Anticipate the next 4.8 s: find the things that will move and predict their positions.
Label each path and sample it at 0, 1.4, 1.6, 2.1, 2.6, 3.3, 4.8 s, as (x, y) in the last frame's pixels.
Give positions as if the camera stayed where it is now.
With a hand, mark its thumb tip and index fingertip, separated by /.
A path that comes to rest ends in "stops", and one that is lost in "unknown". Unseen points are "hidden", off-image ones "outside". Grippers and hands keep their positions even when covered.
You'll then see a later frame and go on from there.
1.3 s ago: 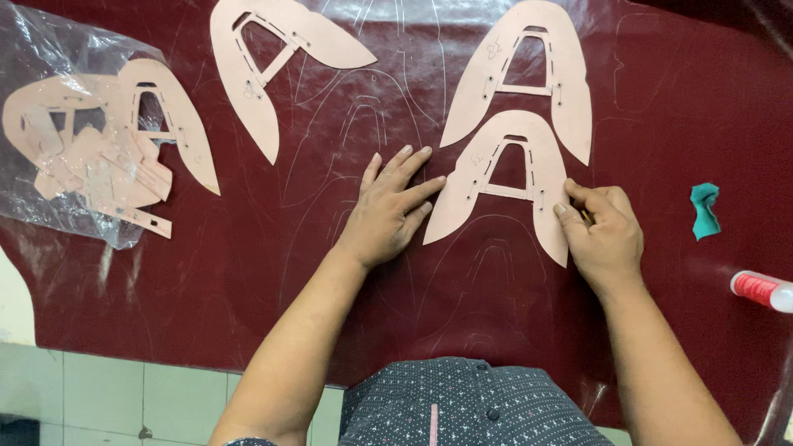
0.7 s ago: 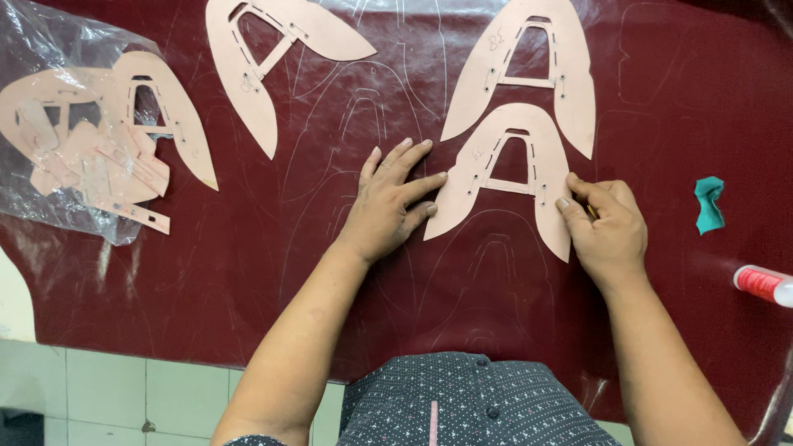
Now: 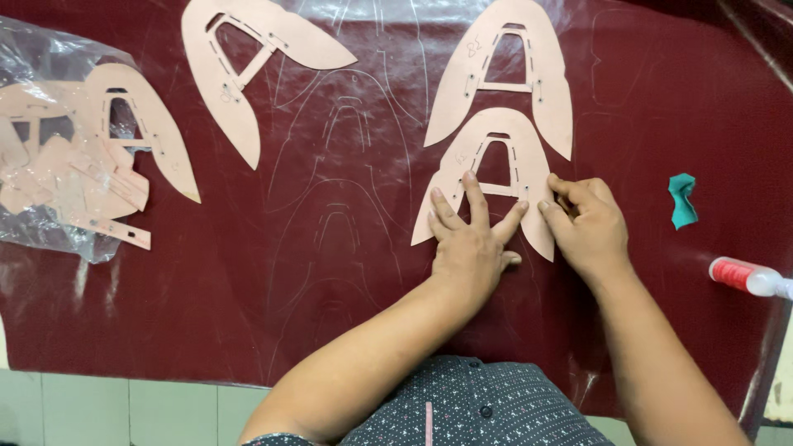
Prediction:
pink shoe pattern template marked 39: (496, 190) (440, 207) (440, 207) (444, 217) (462, 224) (470, 229) (449, 223)
thin gold marking pen: (565, 204) hidden hidden (487, 139) (539, 294) (532, 297) (486, 182)
left hand: (516, 262)/(527, 204) (468, 280)/(463, 228) (464, 280)/(470, 221) (468, 291)/(475, 229) (482, 300)/(491, 241) (491, 303)/(486, 239) (476, 301)/(466, 233)
right hand: (544, 205)/(550, 182) (379, 180)/(386, 177) (398, 138)/(406, 139) (481, 140)/(486, 146) (535, 292)/(535, 288) (523, 293)/(522, 291) (477, 180)/(483, 180)

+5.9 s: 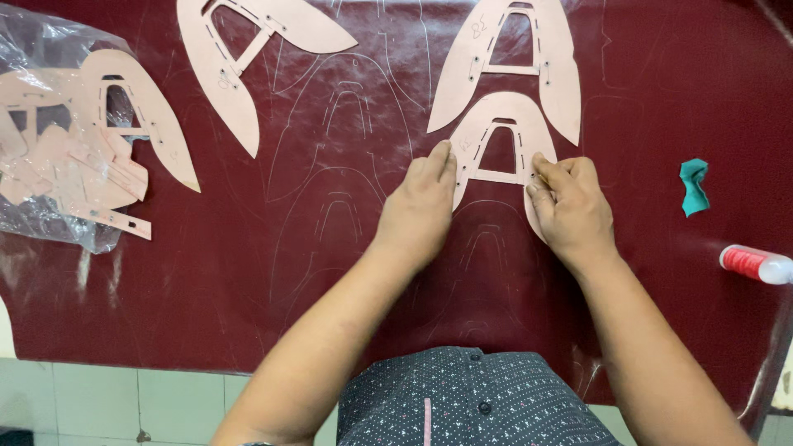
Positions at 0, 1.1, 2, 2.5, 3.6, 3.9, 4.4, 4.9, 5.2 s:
thin gold marking pen: (545, 185) hidden (481, 213) hidden (501, 132) (526, 112) (530, 124) (538, 141) (555, 158)
left hand: (437, 199)/(450, 155) (438, 208)/(457, 173) (432, 206)/(448, 170) (427, 205)/(443, 171) (445, 192)/(462, 158) (449, 189)/(472, 156) (447, 190)/(471, 159) (454, 200)/(483, 183) (458, 199)/(487, 184)
right hand: (531, 188)/(535, 163) (536, 179)/(526, 180) (461, 213)/(464, 204) (418, 251)/(414, 239) (488, 131)/(491, 127) (514, 111)/(512, 108) (518, 121)/(523, 120) (529, 139)/(532, 135) (544, 154)/(543, 152)

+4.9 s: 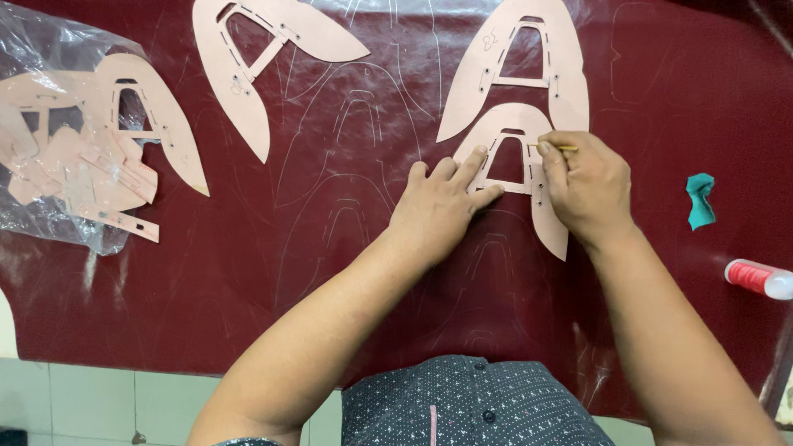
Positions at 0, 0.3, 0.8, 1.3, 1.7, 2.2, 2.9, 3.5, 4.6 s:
pink shoe pattern template marked 39: (507, 186) (510, 187) (517, 190) (519, 189) (515, 190) (514, 190) (510, 204) (529, 238) (508, 143)
pink shoe pattern template marked 38: (520, 82) (520, 82) (520, 82) (520, 82) (520, 82) (520, 82) (520, 82) (544, 85) (741, 121)
thin gold marking pen: (554, 147) (571, 165) (584, 182) (598, 199) (575, 213) (512, 185) (513, 210) (632, 132) hidden
left hand: (467, 204)/(497, 188) (472, 204)/(500, 189) (476, 204)/(505, 191) (477, 204)/(508, 191) (469, 193)/(489, 167) (459, 202)/(466, 191) (456, 215)/(468, 202) (472, 281)/(464, 253) (554, 208)/(545, 201)
right hand: (545, 145)/(547, 142) (560, 161)/(558, 159) (572, 179)/(567, 177) (581, 195)/(577, 192) (566, 208)/(567, 206) (503, 187)/(498, 179) (512, 216)/(501, 206) (607, 150)/(648, 119) (563, 225)/(553, 209)

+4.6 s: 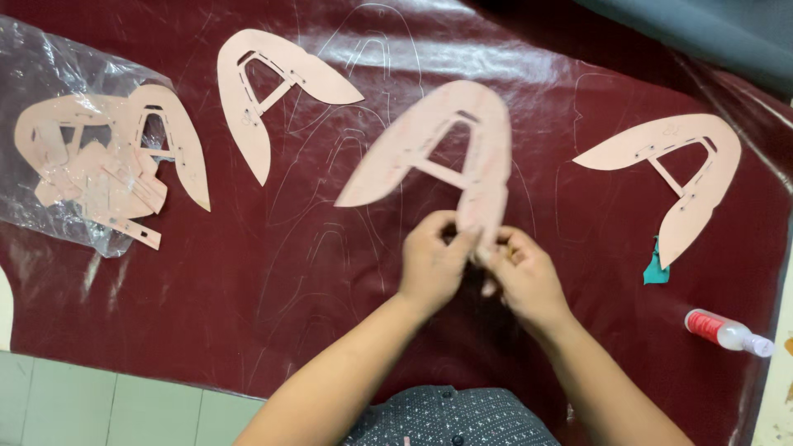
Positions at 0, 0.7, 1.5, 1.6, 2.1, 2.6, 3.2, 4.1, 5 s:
pink shoe pattern template marked 39: (440, 172) (490, 107) (496, 107) (496, 107) (493, 111) (497, 111) (493, 112) (492, 110) (506, 121)
thin gold marking pen: hidden hidden (571, 175) (569, 175) (571, 178) (577, 179) (579, 180) (582, 181) (538, 227)
left hand: (471, 229)/(467, 223) (427, 152)/(432, 129) (421, 148)/(429, 127) (423, 148)/(431, 127) (421, 150)/(423, 125) (424, 150)/(432, 128) (421, 151)/(430, 131) (427, 150)/(431, 126) (430, 153)/(432, 131)
right hand: (487, 246)/(484, 234) (564, 152)/(575, 129) (544, 175)/(558, 147) (546, 175)/(557, 148) (554, 173)/(553, 150) (567, 173)/(559, 158) (545, 182)/(554, 159) (567, 171)/(563, 153) (531, 229)/(531, 208)

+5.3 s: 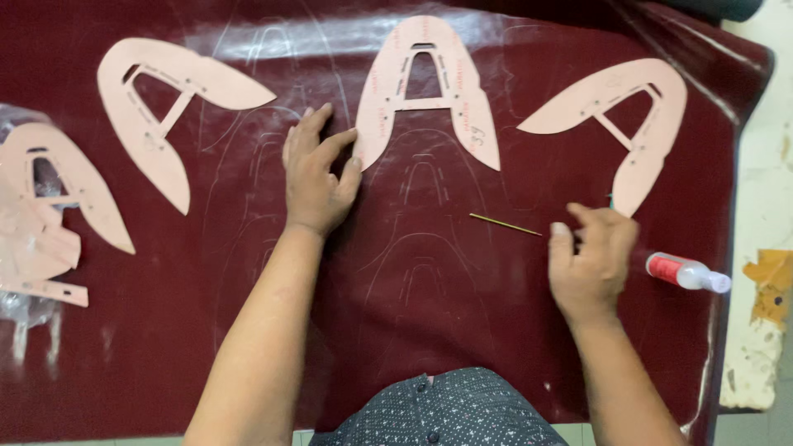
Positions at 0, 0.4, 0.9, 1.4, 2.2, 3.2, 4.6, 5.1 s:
pink shoe pattern template marked 38: (615, 131) (616, 127) (624, 112) (624, 125) stops
small teal cloth: (611, 201) (611, 201) (693, 214) outside (763, 323) (762, 267) (492, 125) (494, 149)
small plastic bottle with red label: (683, 273) (683, 273) (683, 273) (683, 273) (679, 280) (684, 231) (665, 201) (665, 201)
left hand: (356, 162)/(353, 137) (361, 166)/(366, 146) (359, 172)/(363, 151) (367, 172)/(358, 149) (374, 173)/(365, 153) (366, 172)/(355, 152) (356, 160)/(344, 137) (357, 157)/(347, 134)
right hand: (555, 229)/(573, 206) (623, 214)/(661, 200) (702, 196)/(716, 186) outside/(791, 244) (719, 309)/(743, 310) (742, 249)/(755, 250) (496, 134)/(495, 131) (497, 157)/(497, 156)

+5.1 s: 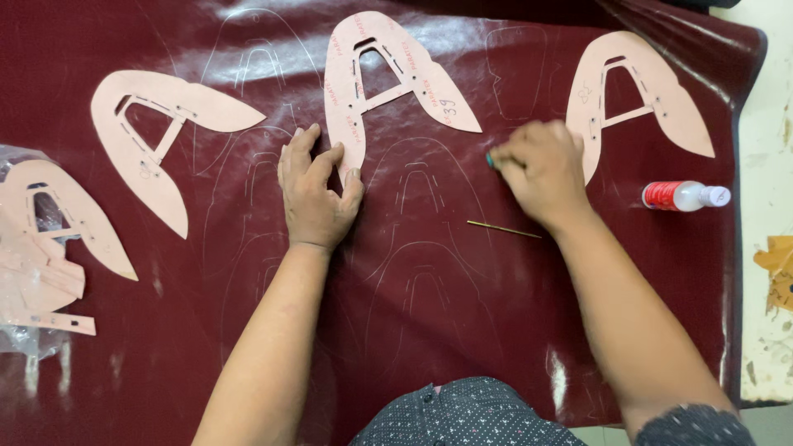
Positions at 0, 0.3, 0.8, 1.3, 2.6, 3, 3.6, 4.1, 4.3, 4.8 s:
pink shoe pattern template marked 39: (385, 97) (385, 97) (385, 97) (385, 97) (385, 97) (385, 97) (396, 106) stops
thin gold marking pen: (504, 229) (504, 229) (504, 229) (485, 279) hidden hidden hidden hidden hidden hidden
small teal cloth: (492, 159) (496, 201) (503, 223) (474, 105) stops
left hand: (352, 173)/(340, 151) (351, 173)/(337, 151) (351, 173)/(338, 152) (344, 174)/(341, 155) (340, 179)/(331, 141) (340, 173)/(331, 139) (315, 165)/(312, 141) (333, 175)/(318, 137) (332, 175)/(314, 139) (334, 177)/(329, 146)
right hand: (497, 162)/(497, 161) (505, 205)/(503, 204) (516, 224)/(510, 220) (469, 292)/(478, 272) (508, 230)/(487, 198) (514, 184)/(501, 159) (463, 171)/(475, 130) (464, 173)/(475, 134) (463, 173)/(476, 136) (486, 160)/(477, 137)

